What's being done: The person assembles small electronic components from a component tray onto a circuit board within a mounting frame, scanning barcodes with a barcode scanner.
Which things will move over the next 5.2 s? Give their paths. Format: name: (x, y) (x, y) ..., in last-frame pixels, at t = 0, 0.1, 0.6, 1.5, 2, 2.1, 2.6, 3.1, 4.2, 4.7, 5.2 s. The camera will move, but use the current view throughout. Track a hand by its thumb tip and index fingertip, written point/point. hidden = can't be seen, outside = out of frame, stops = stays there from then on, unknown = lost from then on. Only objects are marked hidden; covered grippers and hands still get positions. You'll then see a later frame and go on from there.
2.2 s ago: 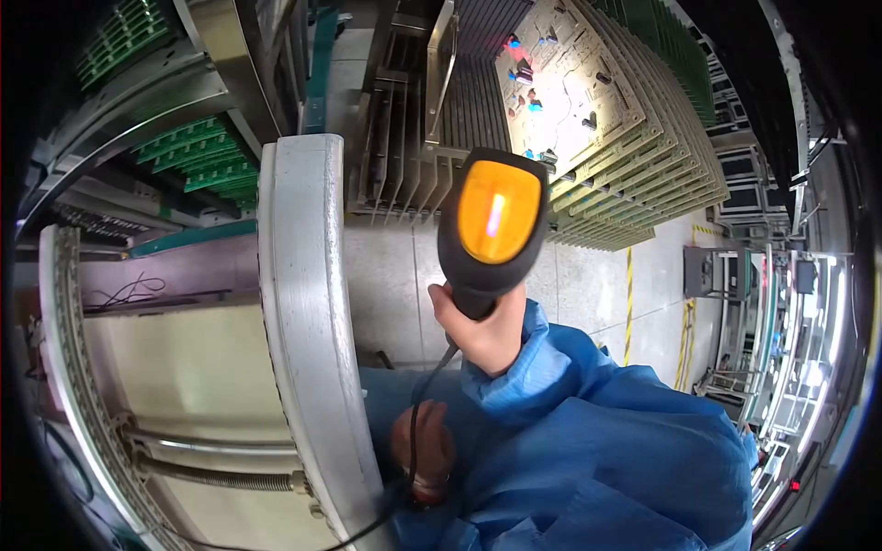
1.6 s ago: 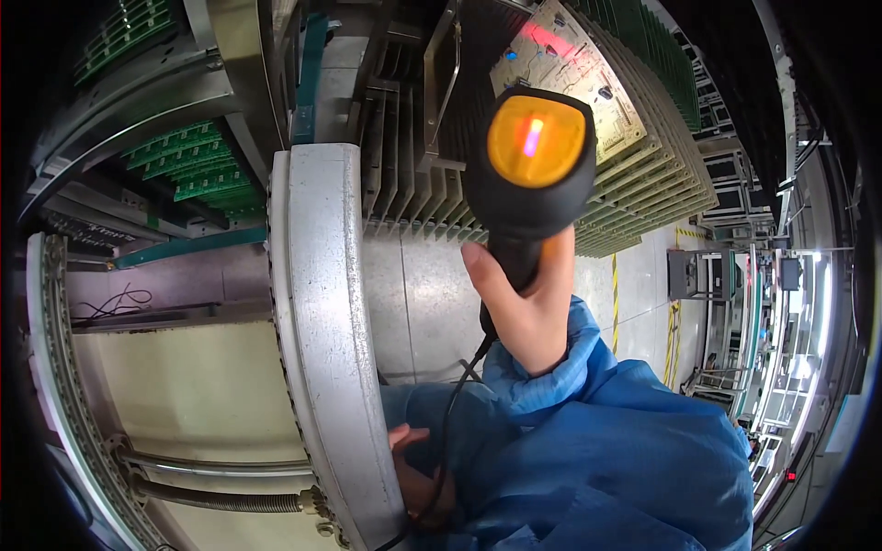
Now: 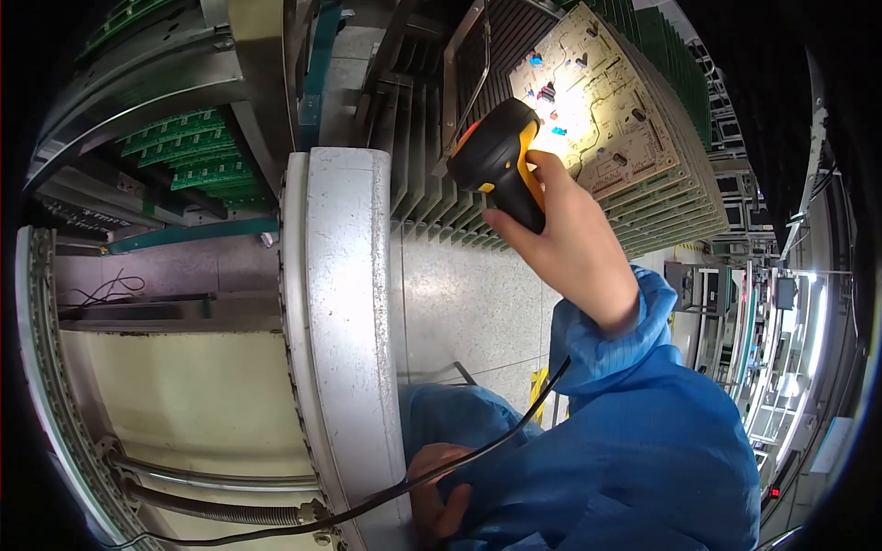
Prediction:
black and yellow barcode scanner: (502, 163) (502, 172) (492, 219) (512, 276) (511, 270) (512, 267) (502, 259) (492, 282) (507, 270) (519, 286) (519, 289)
left hand: (474, 489)/(452, 453) (473, 487)/(455, 450) (474, 484)/(456, 448) (473, 477)/(468, 451) (497, 478)/(479, 443) (498, 479)/(478, 444) (474, 445)/(465, 408) (488, 290)/(509, 272) (516, 278)/(523, 265) (526, 301)/(535, 282) (530, 305)/(536, 288)
right hand: (493, 217)/(528, 164) (491, 229)/(529, 175) (481, 274)/(516, 222) (500, 332)/(533, 283) (497, 319)/(533, 277) (497, 315)/(534, 275) (488, 308)/(524, 265) (511, 364)/(540, 302) (580, 269)/(593, 241) (580, 230)/(597, 227) (568, 227)/(564, 220)

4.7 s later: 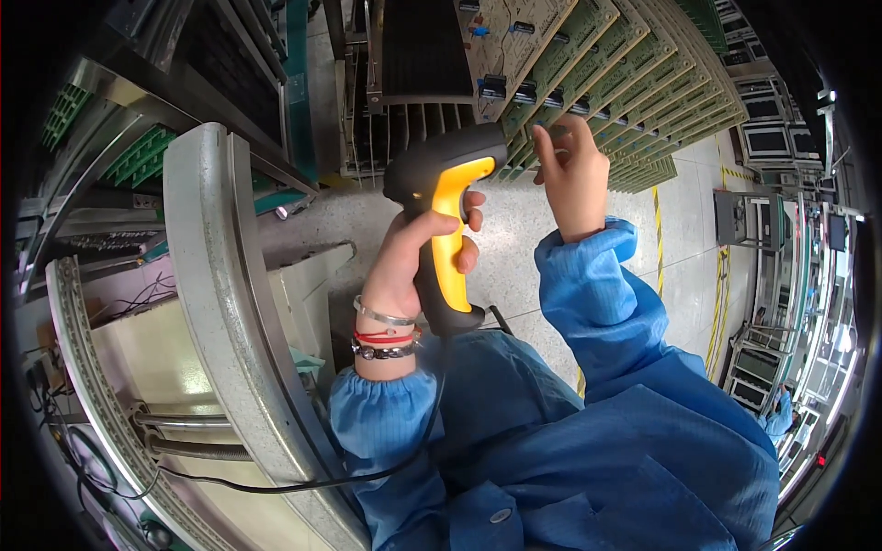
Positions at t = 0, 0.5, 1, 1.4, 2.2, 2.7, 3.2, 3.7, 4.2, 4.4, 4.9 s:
black and yellow barcode scanner: (444, 204) (441, 207) (451, 214) (452, 213) (441, 213) (461, 213) (464, 203) (475, 204) (494, 192) (504, 193) (497, 197)
left hand: (448, 219)/(471, 198) (450, 223)/(472, 204) (459, 227)/(485, 214) (459, 230)/(487, 215) (453, 234)/(473, 209) (471, 235)/(492, 211) (474, 226)/(493, 201) (486, 228)/(504, 207) (503, 215)/(521, 199) (513, 213)/(531, 196) (508, 217)/(524, 203)
right hand: (538, 133)/(561, 126) (519, 132)/(518, 126) (528, 156)/(518, 157) (528, 158)/(518, 156) (524, 146)/(517, 141) (548, 145)/(550, 137) (543, 163)/(540, 156) (538, 142)/(538, 133) (563, 145)/(565, 136) (559, 145)/(563, 138) (556, 152)/(558, 147)

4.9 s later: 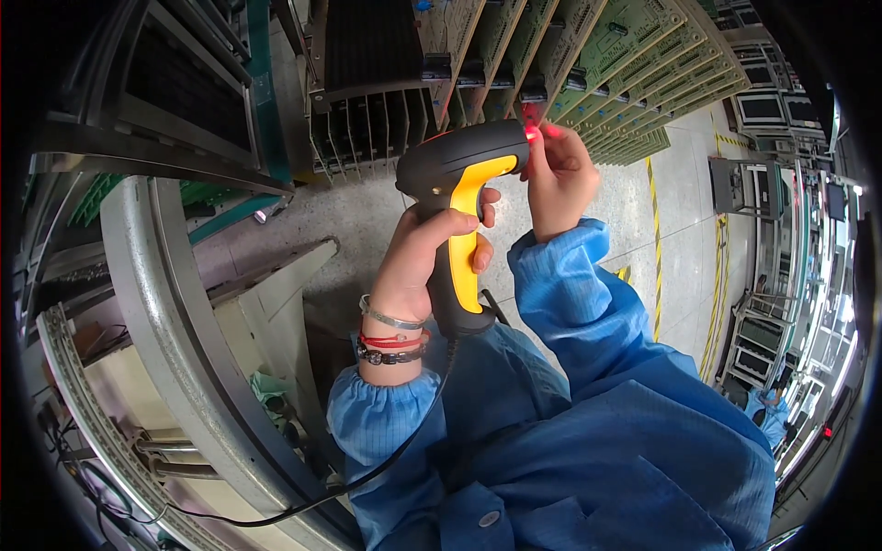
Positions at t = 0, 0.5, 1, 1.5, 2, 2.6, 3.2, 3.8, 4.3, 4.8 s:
black and yellow barcode scanner: (459, 193) (461, 191) (478, 190) (478, 186) (458, 197) (448, 202) (467, 193) (466, 217) (458, 241) hidden
left hand: (472, 217)/(493, 196) (475, 211)/(495, 191) (520, 203)/(532, 187) (531, 201)/(541, 185) (531, 214)/(537, 188) (528, 218)/(527, 184) (549, 216)/(549, 191) (544, 284)/(537, 275) (486, 470)/(455, 426) outside
right hand: (530, 131)/(533, 125) (538, 129)/(545, 116) (555, 128)/(554, 118) (578, 137)/(581, 127) (567, 124)/(570, 116) (567, 130)/(571, 120) (567, 134)/(575, 128) (607, 229)/(634, 191) (454, 470)/(408, 490) unknown

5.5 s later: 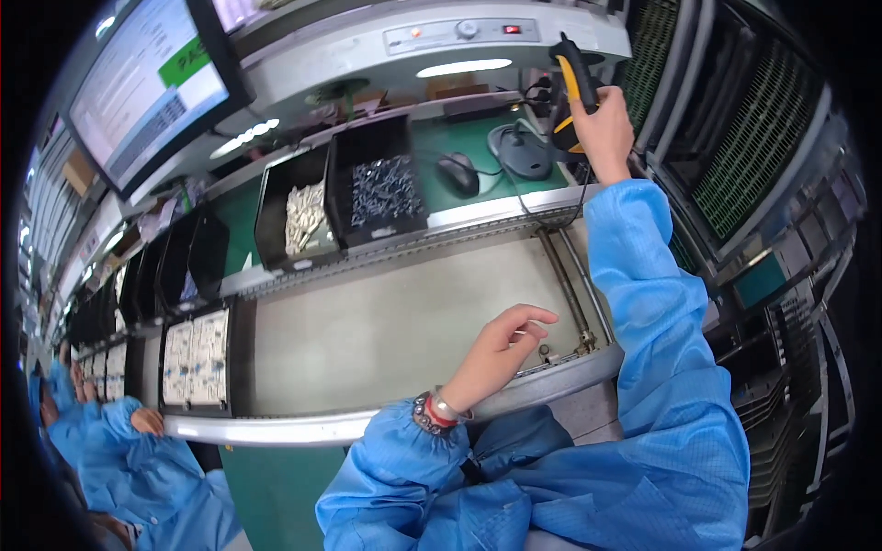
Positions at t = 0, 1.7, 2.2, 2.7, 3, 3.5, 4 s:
black and yellow barcode scanner: (575, 94) hidden (779, 267) stops
left hand: (532, 339)/(551, 324) outside outside outside outside (538, 550)/(531, 545) outside

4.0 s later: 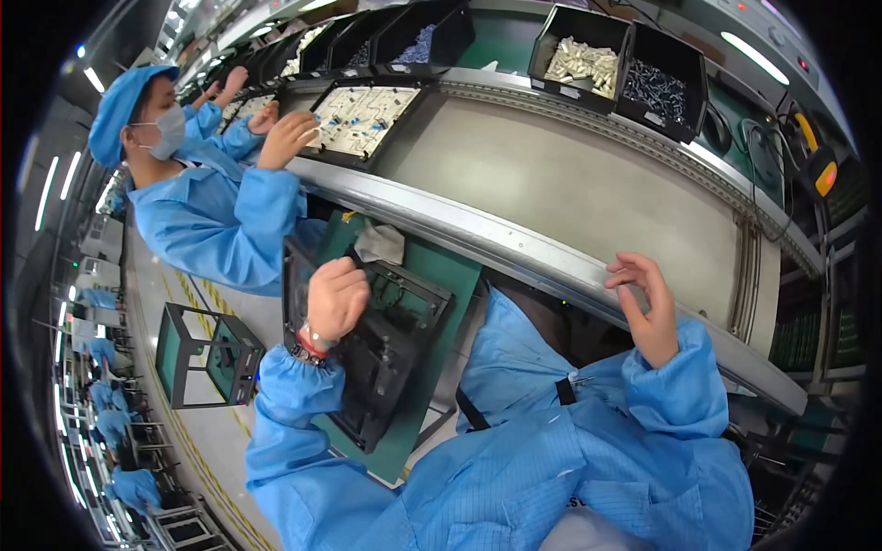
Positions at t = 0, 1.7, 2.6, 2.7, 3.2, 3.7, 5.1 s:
black mounting frame: (369, 342) (676, 236) (660, 231) (658, 231) (664, 232) (658, 230) (667, 229)
beige circuit board with blue components: hidden hidden hidden (762, 548) (760, 550) (764, 543) (770, 531)
left hand: (370, 289)/(362, 293) (576, 140)/(589, 161) (589, 128)/(599, 145) (586, 127)/(599, 145) (588, 129)/(600, 146) (579, 128)/(592, 144) (579, 138)/(594, 164)
right hand: (622, 292)/(620, 259) (751, 215)/(735, 226) (750, 538)/(745, 550) (747, 540)/outside (747, 540)/(733, 544) (746, 534)/(735, 541) (735, 525)/(724, 533)

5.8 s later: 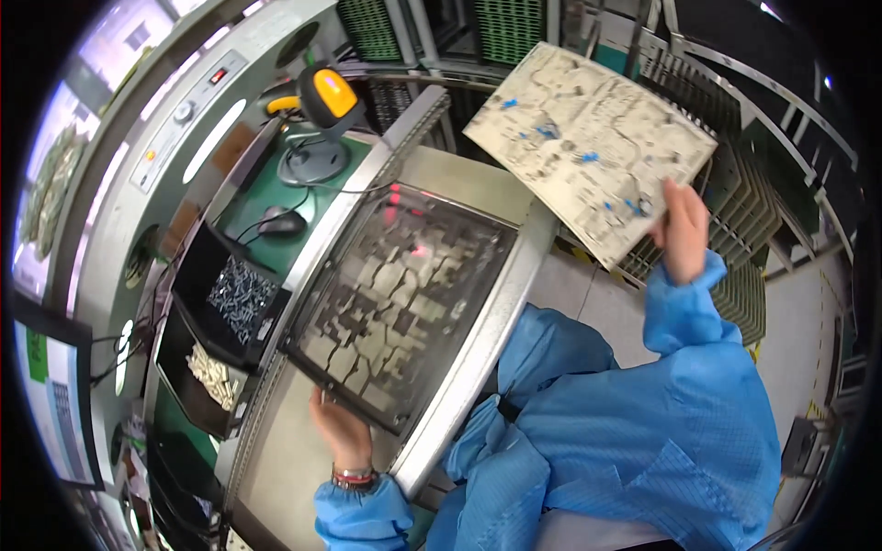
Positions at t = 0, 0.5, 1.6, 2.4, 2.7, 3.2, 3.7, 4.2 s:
beige circuit board with blue components: (593, 149) (441, 134) (445, 272) (400, 289) (398, 291) (393, 296) (377, 297) (374, 309)
left hand: (312, 389)/(326, 379) (318, 401)/(330, 385) (333, 398)/(324, 375) (367, 403)/(339, 374) (379, 402)/(363, 371) (390, 406)/(380, 377) (390, 408)/(377, 379) (393, 418)/(373, 380)
right hand: (666, 180)/(654, 201) (489, 149)/(474, 162) (493, 158)/(475, 174) (428, 172)/(421, 190) (425, 179)/(424, 195) (411, 168)/(395, 165) (413, 127)/(399, 123) (462, 284)/(412, 267)

